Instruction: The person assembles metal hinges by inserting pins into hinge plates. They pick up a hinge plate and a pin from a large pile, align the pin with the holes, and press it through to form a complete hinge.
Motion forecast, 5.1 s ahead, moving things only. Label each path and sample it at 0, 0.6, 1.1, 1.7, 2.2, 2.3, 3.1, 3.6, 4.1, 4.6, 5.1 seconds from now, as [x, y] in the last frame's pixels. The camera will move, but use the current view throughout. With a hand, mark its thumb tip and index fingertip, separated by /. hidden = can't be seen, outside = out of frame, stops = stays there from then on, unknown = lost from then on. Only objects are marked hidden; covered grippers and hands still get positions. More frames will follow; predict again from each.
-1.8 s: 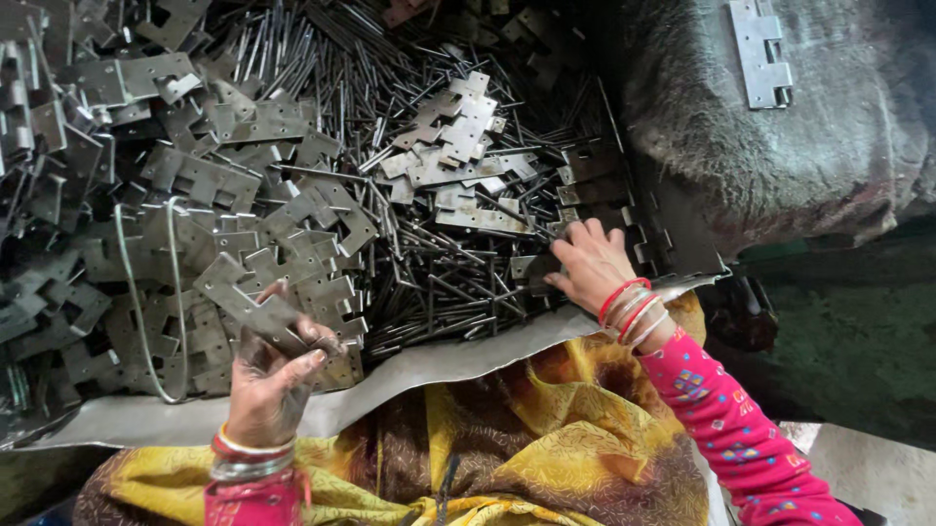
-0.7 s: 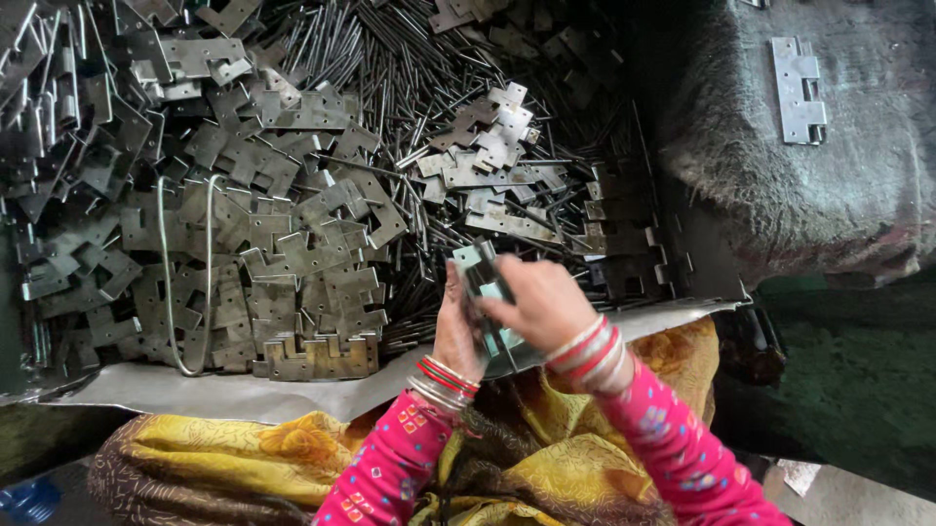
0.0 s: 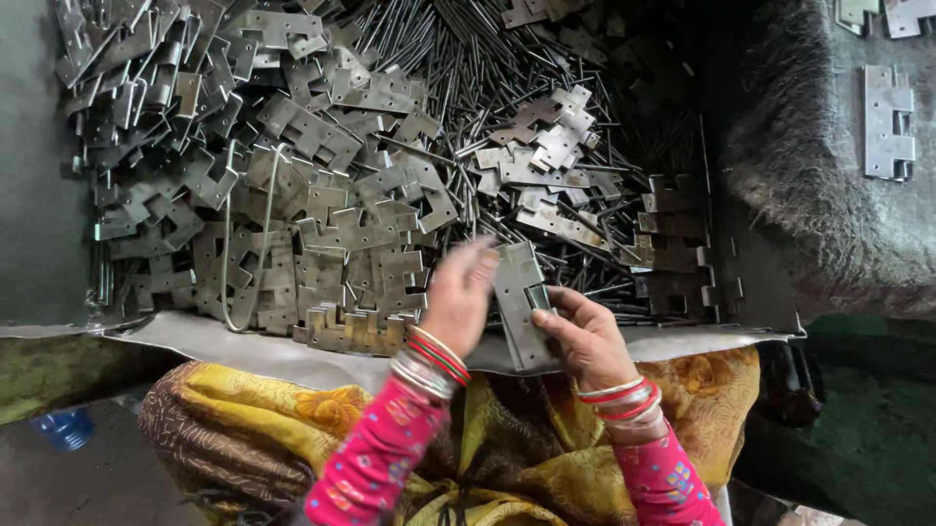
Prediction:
steel hinge plate: [522, 307] outside [927, 80] outside stops
steel hinge plate: hidden [381, 246] [414, 222] [441, 235] [482, 267] [517, 289] [491, 292] [507, 299] [561, 283] [873, 122] [912, 152]
steel hinge plate: [562, 225] [562, 225] [562, 225] [555, 222] [629, 230] [631, 240] [594, 282] [516, 313] hidden hidden hidden
steel hinge plate: hidden hidden hidden hidden hidden hidden hidden hidden hidden [349, 260] [413, 265]
steel hinge pin: hidden hidden hidden hidden hidden hidden [498, 299] [508, 274] [567, 258] [723, 222] [914, 178]
left hand: [486, 259]/[487, 243] [364, 249]/[345, 236] [342, 280]/[341, 232] [408, 291]/[409, 227] [480, 289]/[482, 271] [490, 294]/[494, 283] [472, 270]/[494, 263] [479, 270]/[517, 268] [400, 264]/[357, 254] [376, 258]/[340, 248] [418, 267]/[405, 263]
right hand: [543, 314]/[536, 294] [912, 143]/[932, 126] [884, 113]/[915, 95] [556, 259]/[568, 231] [627, 252]/[634, 243] [629, 262]/[638, 254] [590, 277]/[595, 263] [532, 315]/[531, 292] [558, 300]/[557, 287] [868, 129]/[885, 125] [602, 194]/[618, 179]

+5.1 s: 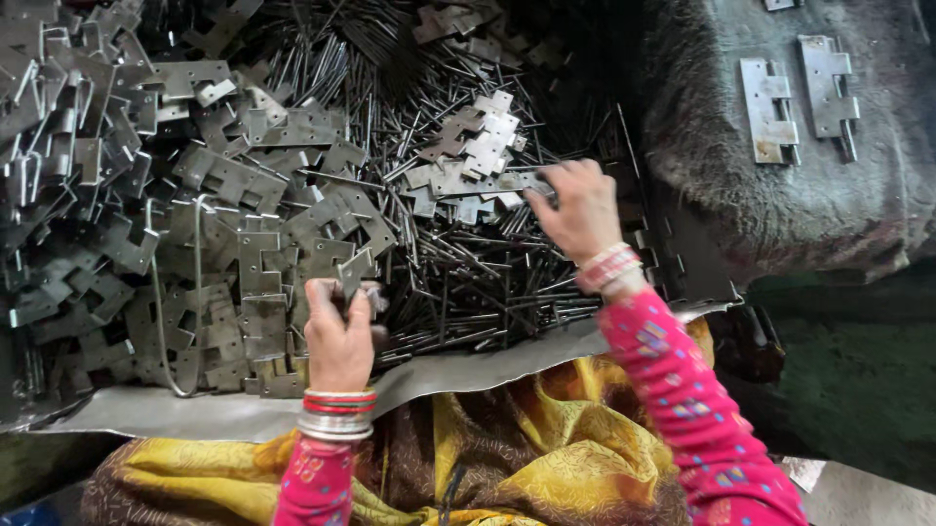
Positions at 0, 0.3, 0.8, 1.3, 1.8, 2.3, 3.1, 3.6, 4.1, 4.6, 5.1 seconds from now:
steel hinge plate: [351, 292] [289, 327] [413, 259] [321, 303] [438, 324] [456, 327] [638, 186] [767, 97] [778, 120] stops
steel hinge plate: [483, 180] [477, 178] [535, 272] [535, 306] [504, 284] [476, 320] hidden hidden hidden hidden hidden
steel hinge plate: hidden hidden hidden hidden hidden hidden [272, 301] [424, 330] [291, 339] [468, 289] [392, 337]
steel hinge plate: hidden hidden [506, 222] [506, 222] [506, 222] [506, 222] [506, 222] [506, 222] [512, 209] [540, 261] [540, 256]
steel hinge pin: hidden hidden hidden [360, 324] [471, 334] hidden hidden hidden [799, 145] stops
left hand: [356, 293]/[343, 291] [280, 308]/[298, 299] [435, 271]/[414, 266] [341, 269]/[357, 272] [423, 291]/[464, 283] [435, 288]/[479, 288] [252, 316]/[267, 298] [405, 358]/[396, 336] [262, 312]/[292, 317] [463, 302]/[453, 297] [415, 315]/[429, 312]
right hand: [532, 195]/[545, 177] [505, 203]/[516, 193] [569, 264]/[573, 260] [559, 314]/[561, 281] [513, 311]/[525, 299] [487, 337]/[483, 313] [652, 215]/[664, 201] [744, 138]/[772, 118] [531, 247]/[533, 229] [550, 269]/[568, 261] [556, 273]/[567, 266]

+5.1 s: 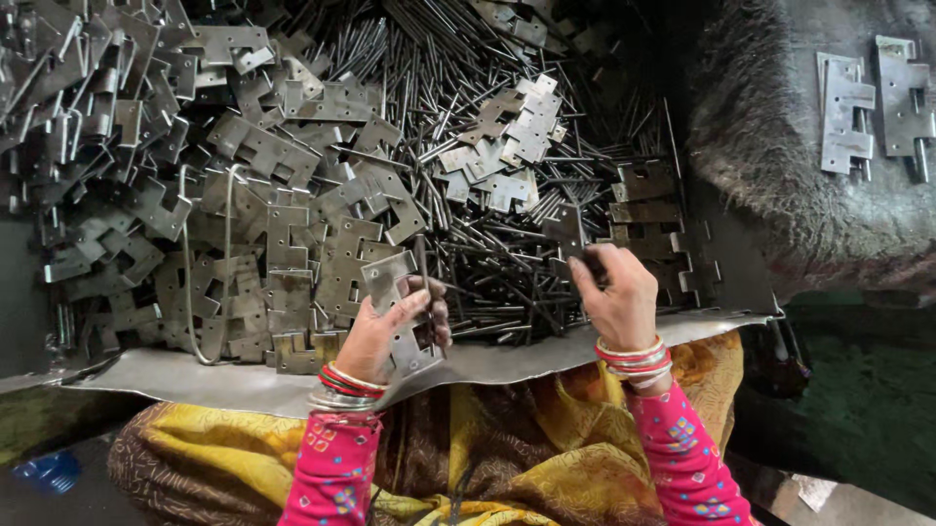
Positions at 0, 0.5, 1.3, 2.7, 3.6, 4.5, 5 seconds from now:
steel hinge plate: [399, 314] [450, 309] [566, 233] hidden hidden hidden hidden
steel hinge plate: [569, 241] [461, 314] hidden hidden hidden hidden hidden
steel hinge plate: hidden hidden hidden [345, 294] [350, 288] [400, 307] [517, 287]
steel hinge plate: hidden hidden hidden [497, 182] [569, 252] [430, 307] hidden
steel hinge pin: [426, 285] [485, 325] hidden hidden hidden hidden hidden
steel hinge pin: hidden hidden hidden hidden [384, 283] [423, 279] hidden
left hand: [425, 293]/[438, 290] [435, 280]/[468, 273] [356, 270]/[305, 243] [381, 287]/[388, 270] [368, 260]/[383, 250] [382, 265]/[426, 251] [395, 276]/[360, 271]
right hand: [572, 259]/[584, 252] [511, 294]/[514, 280] [598, 253]/[598, 236] [516, 214]/[536, 208] [585, 274]/[595, 264] [467, 328]/[478, 293] [536, 300]/[538, 274]

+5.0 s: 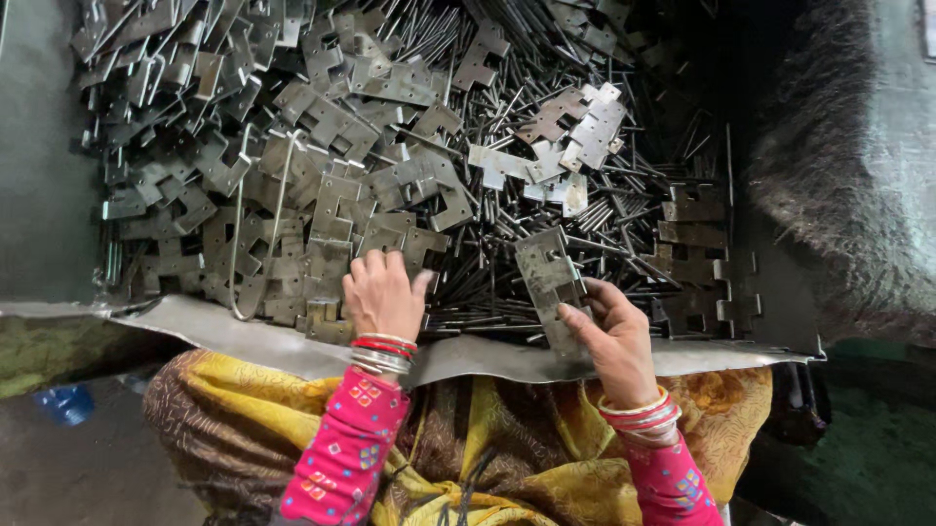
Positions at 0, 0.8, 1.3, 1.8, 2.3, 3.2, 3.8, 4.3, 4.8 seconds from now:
steel hinge plate: [553, 289] [879, 105] [888, 157] [888, 157] hidden hidden hidden hidden hidden
steel hinge plate: [386, 241] [316, 285] [434, 303] [446, 232] [451, 232] [458, 242] [444, 286] [467, 293] [526, 283]
steel hinge plate: [502, 165] [502, 165] [473, 176] [538, 211] [577, 265] [553, 272] [520, 248] [476, 291] hidden
steel hinge pin: hidden hidden hidden hidden hidden hidden [461, 283] [480, 261] hidden
left hand: [426, 272]/[393, 264] [309, 271]/[324, 265] [449, 316]/[468, 313] [443, 249]/[436, 231] [446, 244]/[443, 223] [450, 252]/[453, 227] [440, 249]/[472, 251] [456, 257]/[492, 254] [388, 199]/[372, 173]
right hand: [565, 308]/[569, 283] [865, 121]/[906, 103] [475, 182]/[487, 153] [548, 210]/[555, 204] [590, 246]/[592, 240] [556, 275]/[576, 248] [540, 268]/[548, 247] [503, 303]/[498, 280] [548, 291]/[546, 276]

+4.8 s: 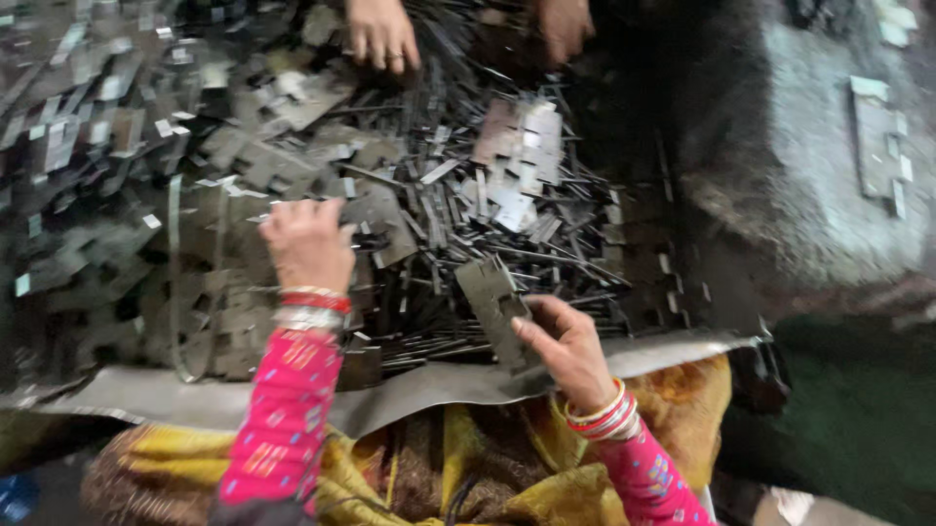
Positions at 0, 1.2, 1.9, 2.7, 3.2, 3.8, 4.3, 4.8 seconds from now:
steel hinge plate: [497, 311] [824, 150] hidden hidden hidden hidden hidden hidden
steel hinge plate: hidden [374, 350] [348, 216] [420, 329] [575, 246] [791, 136] [848, 174] [848, 174]
steel hinge plate: hidden [516, 207] [566, 208] [444, 330] hidden hidden hidden hidden
steel hinge plate: hidden hidden hidden hidden hidden [315, 285] [454, 441] [428, 289]
left hand: [353, 231]/[336, 205] [370, 360]/[391, 320] [352, 229]/[351, 207] [409, 286]/[456, 280] [395, 274]/[386, 238] [239, 264]/[250, 252] [439, 356]/[489, 387] [433, 298]/[410, 290]
right hand: [520, 317]/[518, 302] [507, 231]/[519, 209] [617, 182]/[613, 180] [479, 286]/[484, 262] [602, 270]/[600, 254] [808, 147]/[839, 135] [515, 236]/[514, 210] [518, 237]/[494, 212]

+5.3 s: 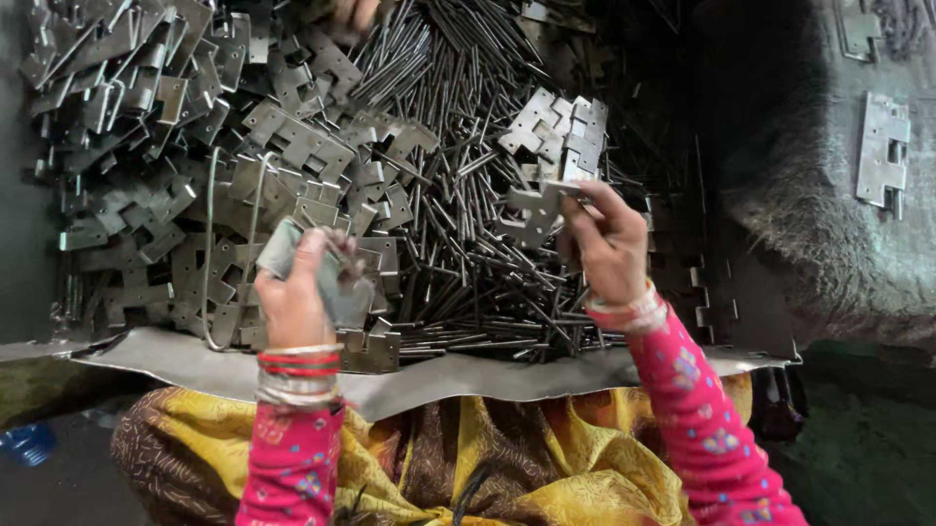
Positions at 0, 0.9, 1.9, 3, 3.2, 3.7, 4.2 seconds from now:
steel hinge plate: [314, 273] [468, 319] [853, 112] [868, 145] [868, 145] hidden hidden
steel hinge plate: [544, 213] [484, 307] hidden hidden hidden hidden hidden
steel hinge plate: hidden hidden [354, 245] [364, 248] [354, 248] [379, 252] [377, 254]
steel hinge plate: hidden hidden hidden [734, 244] [601, 258] [521, 205] [586, 274]
steel hinge pin: [336, 251] [468, 272] hidden hidden hidden hidden hidden
left hand: [335, 242]/[344, 250] [447, 267]/[479, 265] [371, 263]/[335, 249] [374, 264]/[346, 255] [374, 271]/[357, 267] [413, 280]/[377, 265] [417, 279]/[374, 257]
right hand: [568, 210]/[558, 198] [497, 324]/[491, 296] [860, 130]/[895, 117] [763, 211]/[738, 216] [594, 224]/[587, 221] [511, 209]/[516, 200] [583, 237]/[573, 224]

